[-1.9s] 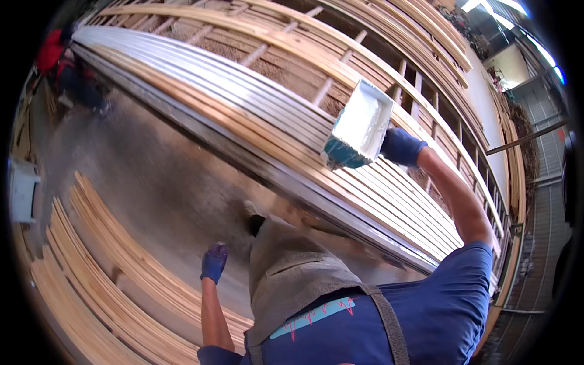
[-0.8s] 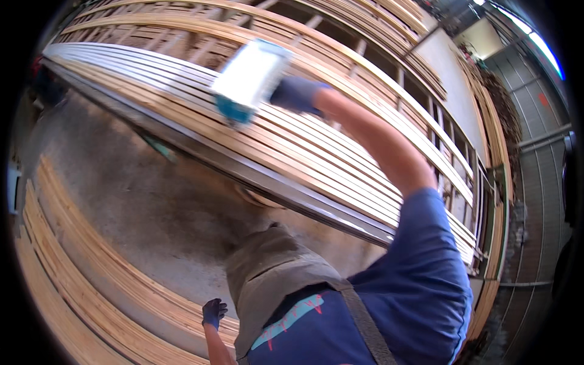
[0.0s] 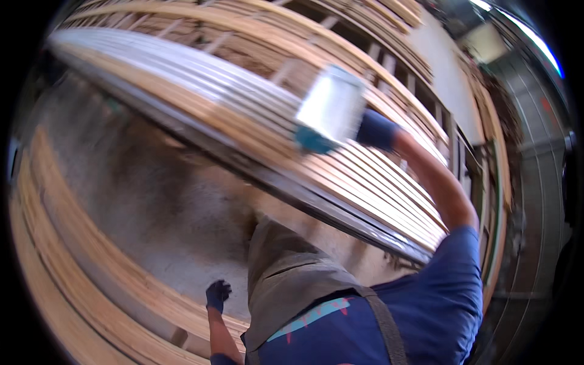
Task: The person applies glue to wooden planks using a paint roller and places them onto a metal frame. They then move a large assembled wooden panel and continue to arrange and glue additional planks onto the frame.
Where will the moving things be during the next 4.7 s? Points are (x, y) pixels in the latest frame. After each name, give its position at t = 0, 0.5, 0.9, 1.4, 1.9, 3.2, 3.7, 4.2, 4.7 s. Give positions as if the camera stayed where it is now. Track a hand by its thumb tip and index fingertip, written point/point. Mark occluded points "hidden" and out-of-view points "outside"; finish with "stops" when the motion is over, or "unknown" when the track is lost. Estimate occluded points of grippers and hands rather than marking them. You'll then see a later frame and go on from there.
teal glue hopper with roller: (328, 109) (395, 169) (460, 220) (461, 221) (456, 225) (458, 228) (468, 235) (469, 245) (443, 222)
bunch of long glue-edged wooden planks: (251, 130) (251, 130) (251, 130) (251, 130) (251, 130) (391, 216) (417, 215) (410, 215) (409, 206)
left hand: (218, 280)/(222, 279) (277, 287)/(277, 285) (404, 246)/(403, 233) (409, 238)/(412, 223) (404, 238)/(409, 220) (402, 236)/(399, 218) (409, 228)/(412, 212) (399, 228)/(402, 216) (406, 229)/(403, 216)
right hand: (342, 131)/(337, 127) (404, 188)/(400, 179) (463, 232)/(462, 227) (465, 232)/(464, 229) (458, 234)/(456, 231) (459, 241)/(459, 236) (471, 249)/(472, 247) (470, 256)/(471, 255) (450, 236)/(450, 234)

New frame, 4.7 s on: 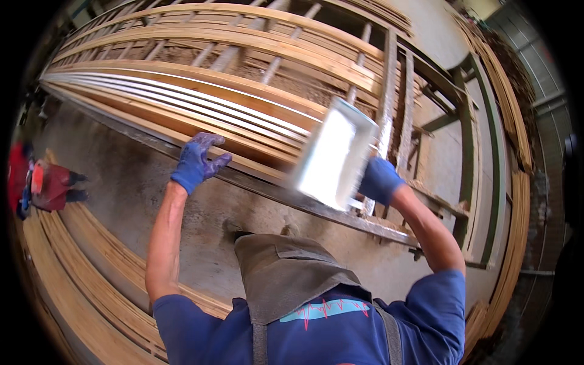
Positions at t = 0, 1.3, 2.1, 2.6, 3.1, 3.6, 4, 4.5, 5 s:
teal glue hopper with roller: (333, 156) (382, 193) (402, 215) (326, 169) (359, 177) (384, 191) (258, 123) (149, 95) (115, 87)
bunch of long glue-edged wooden planks: (210, 94) (204, 92) (232, 116) (214, 80) stops
bunch of long glue-edged wooden planks: (201, 123) (190, 121) (220, 140) (207, 139) (207, 139) (158, 132) (128, 114) (87, 103) (72, 96)
left hand: (229, 157)/(220, 141) (217, 144)/(232, 103) (209, 150)/(225, 110) (184, 124)/(186, 93) (172, 147)/(165, 133) (174, 147)/(169, 134) (160, 131)/(162, 126) (96, 107)/(96, 100) (82, 101)/(82, 100)
right hand: (354, 179)/(357, 178) (391, 215)/(395, 215) (413, 233)/(417, 231) (341, 186)/(348, 186) (371, 180)/(362, 176) (393, 210)/(393, 205) (271, 144)/(267, 132) (148, 109)/(152, 100) (112, 95)/(116, 94)

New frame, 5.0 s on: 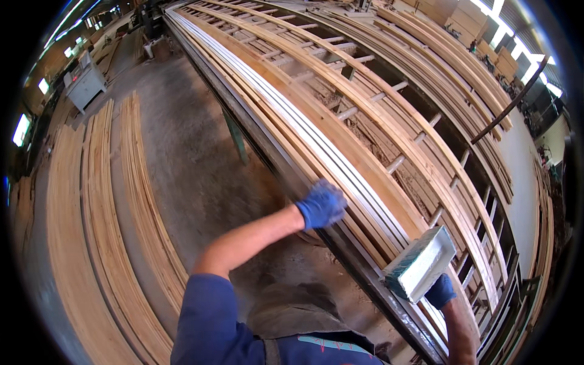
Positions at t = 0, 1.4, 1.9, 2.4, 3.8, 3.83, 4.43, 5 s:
teal glue hopper with roller: (420, 266) (259, 86) (224, 54) (200, 42) (204, 40) (201, 39) (186, 33) (178, 31)
bunch of long glue-edged wooden planks: (310, 164) (213, 58) (202, 46) (250, 101) (184, 43) stops
left hand: (343, 211)/(338, 205) (215, 68)/(216, 66) (198, 47)/(199, 47) (188, 52)/(191, 49) (181, 43)/(182, 42) (179, 41)/(180, 41) (168, 33)/(170, 32) (166, 31)/(167, 30)
right hand: (420, 282)/(419, 278) (255, 92)/(259, 90) (220, 57)/(224, 56) (200, 49)/(204, 52) (201, 42)/(204, 42) (199, 41)/(202, 40) (184, 34)/(186, 34) (178, 32)/(179, 33)

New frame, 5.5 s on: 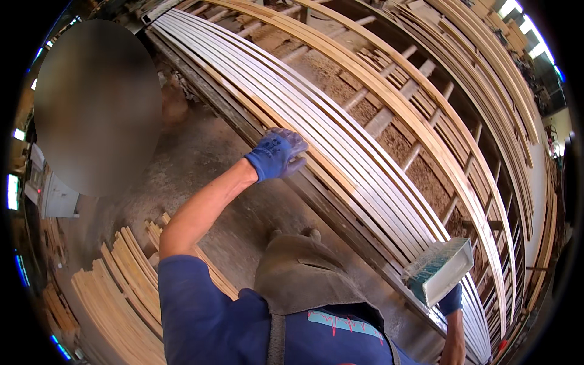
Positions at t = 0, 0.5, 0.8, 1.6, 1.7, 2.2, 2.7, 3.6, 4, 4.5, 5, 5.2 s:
teal glue hopper with roller: (439, 271) (363, 168) (287, 96) (244, 62) (253, 66) (198, 34) (180, 29) (144, 46) (157, 77) (155, 86) (150, 75) (150, 75)
bunch of long glue-edged wooden planks: (328, 172) (285, 126) (209, 70) stops
left hand: (302, 159)/(303, 148) (285, 142)/(285, 139) (196, 115)/(198, 109) (174, 208)/(176, 210) (172, 215)/(175, 218) (158, 169)/(162, 171) (134, 175)/(140, 179) (130, 155)/(133, 157) (122, 182)/(126, 185) (120, 179)/(125, 182) (125, 109)/(125, 106) (131, 62)/(133, 62)
right hand: (433, 288)/(438, 279) (374, 198)/(375, 187) (303, 120)/(307, 115) (258, 76)/(262, 76) (272, 85)/(276, 86) (203, 44)/(209, 43) (191, 38)/(196, 37) (151, 48)/(152, 46) (160, 82)/(166, 79) (159, 90)/(164, 90) (193, 18)/(198, 18) (236, 25)/(245, 26)

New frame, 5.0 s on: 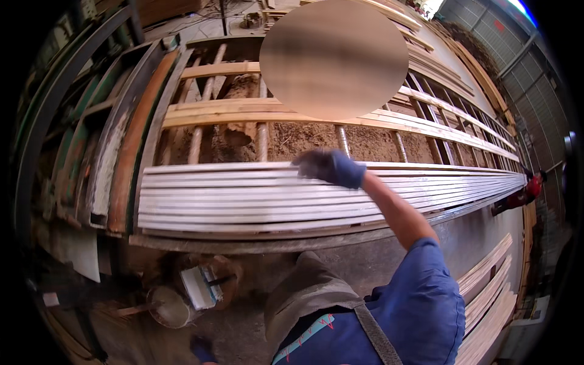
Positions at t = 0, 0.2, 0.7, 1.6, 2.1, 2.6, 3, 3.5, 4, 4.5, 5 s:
bunch of long glue-edged wooden planks: (365, 178) (365, 178) (316, 202) (378, 146) (351, 138) (296, 114) (304, 96) (307, 116) (292, 137) (304, 94) (287, 93)
bunch of long glue-edged wooden planks: (365, 206) (365, 206) (365, 206) (365, 206) (365, 206) (365, 206) (365, 206) (365, 206) (365, 206) (274, 242) (304, 189)
left hand: (200, 336)/(193, 334) (151, 296)/(150, 290) (140, 183)/(145, 178) (161, 124)/(162, 111) (154, 131)/(161, 131) (167, 110)/(171, 116) (190, 88)/(187, 90) (182, 122)/(173, 122) (161, 160)/(157, 156) (143, 200)/(147, 196) (143, 151)/(155, 154)
right hand: (300, 178)/(295, 172) (321, 148)/(321, 142) (319, 117)/(320, 119) (318, 159)/(320, 165) (317, 158)/(315, 160) (329, 130)/(327, 132) (326, 102)/(326, 104) (329, 134)/(324, 141) (332, 161)/(330, 163) (335, 112)/(333, 115) (334, 160)/(325, 166)

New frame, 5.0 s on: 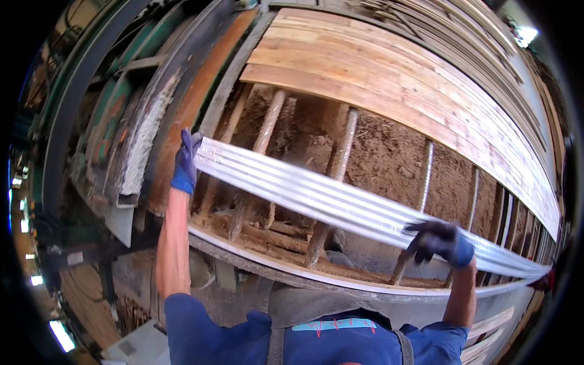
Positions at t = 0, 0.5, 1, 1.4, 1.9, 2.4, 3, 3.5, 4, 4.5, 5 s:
bunch of long glue-edged wooden planks: (406, 102) (406, 102) (406, 102) (406, 102) (406, 102) (406, 102) (406, 102) (406, 102) (406, 102) (346, 72) (308, 87)
bunch of long glue-edged wooden planks: (365, 212) (401, 200) (377, 181) (383, 145) (378, 173) (368, 189) (364, 185) (350, 187) (331, 179) stops
long narrow wooden strip: (365, 286) (365, 286) (365, 286) (365, 286) (365, 286) (365, 286) (365, 286) (365, 286) (365, 286) (365, 286) (323, 237)
left hand: (182, 135)/(198, 135) (182, 121)/(201, 121) (197, 116)/(213, 116) (218, 87)/(221, 91) (222, 133)/(217, 135) (212, 171)/(204, 168) (214, 179)/(201, 175) (217, 190)/(205, 179) (245, 74)/(232, 64) (256, 68)/(246, 66) (192, 123)/(193, 114)
right hand: (420, 235)/(406, 230) (393, 214)/(385, 214) (403, 202)/(398, 196) (410, 159)/(408, 157) (403, 201)/(399, 198) (394, 223)/(386, 222) (393, 230)/(386, 234) (343, 226)/(338, 223) (361, 275)/(354, 283) (367, 278)/(360, 285) (385, 258)/(383, 253)

